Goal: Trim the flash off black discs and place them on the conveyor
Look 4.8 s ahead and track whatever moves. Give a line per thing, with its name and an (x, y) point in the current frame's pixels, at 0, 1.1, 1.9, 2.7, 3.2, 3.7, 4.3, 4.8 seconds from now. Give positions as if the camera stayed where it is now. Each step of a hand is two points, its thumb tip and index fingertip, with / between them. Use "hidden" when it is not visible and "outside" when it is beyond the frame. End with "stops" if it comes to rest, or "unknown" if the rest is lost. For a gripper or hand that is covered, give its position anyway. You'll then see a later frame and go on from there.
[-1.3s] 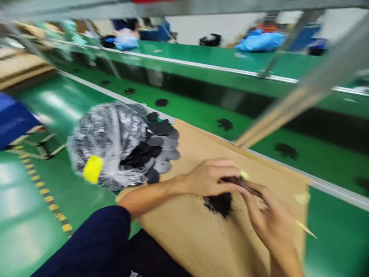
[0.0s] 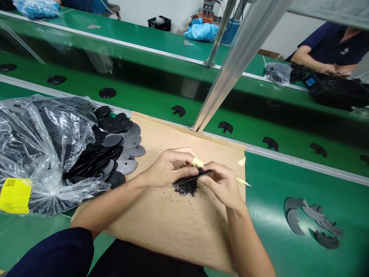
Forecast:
yellow-handled cutters: (228, 177) (229, 184) (218, 161) (213, 163) (208, 178) (227, 169) (227, 170) (212, 183)
black disc assembly: (193, 174) (192, 161) (188, 154) (187, 157) (184, 161) (181, 160) (189, 167) (194, 161)
left hand: (201, 170)/(204, 172) (200, 163)/(200, 157) (195, 157)/(197, 151) (194, 159)/(196, 153) (188, 159)/(190, 154) (182, 164)/(199, 157) (185, 165)/(196, 169) (193, 161)/(199, 157)
right hand: (198, 173)/(196, 170) (228, 191)/(237, 176) (211, 162)/(210, 150) (209, 163)/(206, 154) (204, 177)/(205, 169) (223, 169)/(223, 159) (217, 172)/(220, 158) (211, 173)/(205, 169)

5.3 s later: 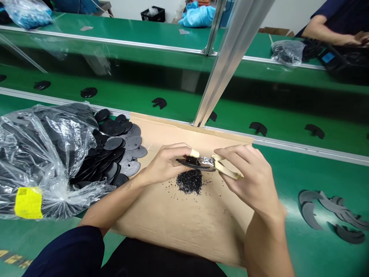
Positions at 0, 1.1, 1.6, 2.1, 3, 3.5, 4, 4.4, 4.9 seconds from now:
yellow-handled cutters: (220, 165) (217, 167) (217, 170) (216, 173) (228, 163) stops
black disc assembly: (195, 164) (191, 176) (174, 162) (161, 150) (121, 101) stops
black fan-shaped plastic piece: (159, 102) (159, 102) (159, 102) (159, 102) (154, 96) (186, 187) (200, 172) (205, 179) (198, 170)
black oval disc: hidden hidden hidden hidden hidden hidden (157, 145) (187, 169) (185, 173)
left hand: (198, 164)/(198, 160) (197, 177)/(203, 169) unknown
right hand: (219, 158)/(212, 152) (228, 171)/(218, 165) unknown

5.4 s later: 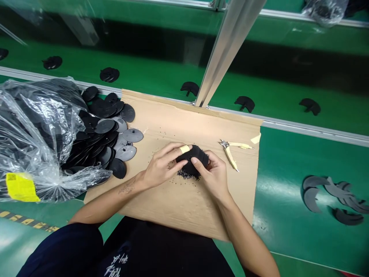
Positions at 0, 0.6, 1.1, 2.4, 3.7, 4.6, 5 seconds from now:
yellow-handled cutters: (231, 150) (231, 150) (231, 150) (231, 150) (203, 168) (212, 174) (201, 184)
black fan-shaped plastic piece: (197, 158) (190, 166) (188, 168) (191, 167) (185, 164) (188, 168) (193, 167)
black oval disc: (186, 160) (179, 165) (180, 167) (184, 166) (177, 162) (179, 166) (187, 167)
left hand: (186, 161)/(192, 145) (189, 168)/(192, 154) (188, 171)/(192, 160) (182, 168)/(196, 166) (189, 166)/(187, 160) (190, 166)/(191, 160) (184, 166)/(193, 163)
right hand: (191, 156)/(194, 160) (188, 165)/(187, 164) (188, 166)/(184, 167) (195, 169)/(195, 167) (198, 169)/(196, 159) (204, 177)/(204, 168) (204, 175)/(197, 173)

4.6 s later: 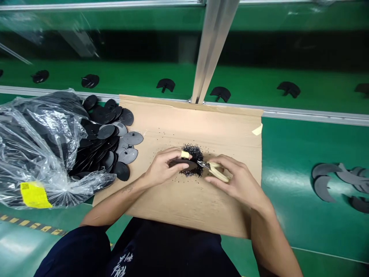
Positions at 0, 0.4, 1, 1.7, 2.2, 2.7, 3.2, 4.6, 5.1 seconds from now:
yellow-handled cutters: (213, 169) (203, 180) (211, 168) (213, 171) (219, 164) (213, 173) (230, 148) (226, 151) (226, 151)
black fan-shaped plastic piece: (188, 165) (194, 162) (196, 162) (198, 166) (193, 163) (190, 171) (137, 82) (126, 87) (126, 87)
black oval disc: (180, 164) (189, 163) (188, 161) (190, 164) (184, 162) (183, 170) (132, 83) (121, 87) (121, 87)
black fan-shaped plastic piece: (166, 85) (166, 85) (166, 85) (166, 85) (166, 85) (166, 85) (166, 85) (202, 170) (202, 168)
black oval disc: hidden hidden hidden hidden hidden hidden hidden (182, 164) (190, 166)
left hand: (190, 164)/(191, 157) (185, 164)/(194, 161) (188, 165)/(194, 159) (188, 167)/(196, 162) (188, 161)/(194, 156) (187, 157)/(193, 157) (142, 76)/(137, 71) (175, 156)/(180, 159) (189, 160)/(190, 153)
right hand: (205, 173)/(205, 164) (205, 170)/(198, 169) (209, 164)/(205, 159) (211, 165)/(205, 162) (213, 163)/(208, 157) (209, 167)/(206, 164) (228, 145)/(226, 138) (203, 165)/(200, 165) (201, 167)/(200, 171)

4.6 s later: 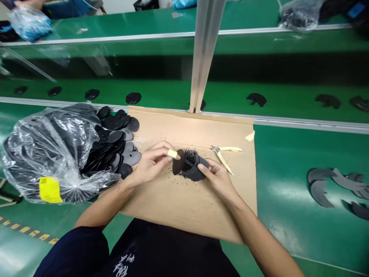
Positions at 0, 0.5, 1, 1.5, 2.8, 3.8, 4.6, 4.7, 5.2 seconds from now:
yellow-handled cutters: (222, 155) (222, 155) (222, 155) (222, 155) (222, 155) (222, 155) (207, 165) (205, 169) (204, 171)
black fan-shaped plastic piece: (196, 167) (197, 171) (197, 174) (199, 174) (196, 182) (194, 181) (188, 170) (189, 172) (188, 176)
black oval disc: (178, 162) (186, 165) (185, 167) (186, 169) (182, 175) (182, 173) (177, 163) (178, 164) (177, 167)
left hand: (172, 155)/(177, 158) (185, 161)/(186, 154) (185, 162)/(187, 156) (188, 165)/(188, 154) (190, 175)/(191, 169) (183, 172)/(194, 173) (185, 164)/(187, 158) (186, 166)/(188, 160) (187, 169)/(189, 164)
right hand: (197, 163)/(196, 165) (195, 165)/(196, 171) (193, 165)/(194, 170) (192, 166)/(196, 172) (191, 175)/(185, 172) (194, 173)/(194, 172) (202, 167)/(199, 155) (199, 170)/(197, 156) (199, 172)/(196, 161)

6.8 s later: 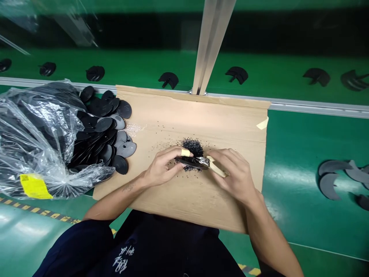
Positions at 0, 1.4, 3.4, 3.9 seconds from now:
yellow-handled cutters: (213, 165) (225, 164) (266, 155) (266, 155)
black fan-shaped plastic piece: (195, 163) (196, 163) (118, 63) (118, 63)
black oval disc: (186, 161) (185, 164) (109, 63) (109, 63)
black fan-shaped plastic piece: (168, 79) (168, 79) (221, 156) (236, 148)
right hand: (211, 161)/(206, 153) (215, 161)/(210, 154) (223, 153)/(215, 141) (238, 143)/(226, 134)

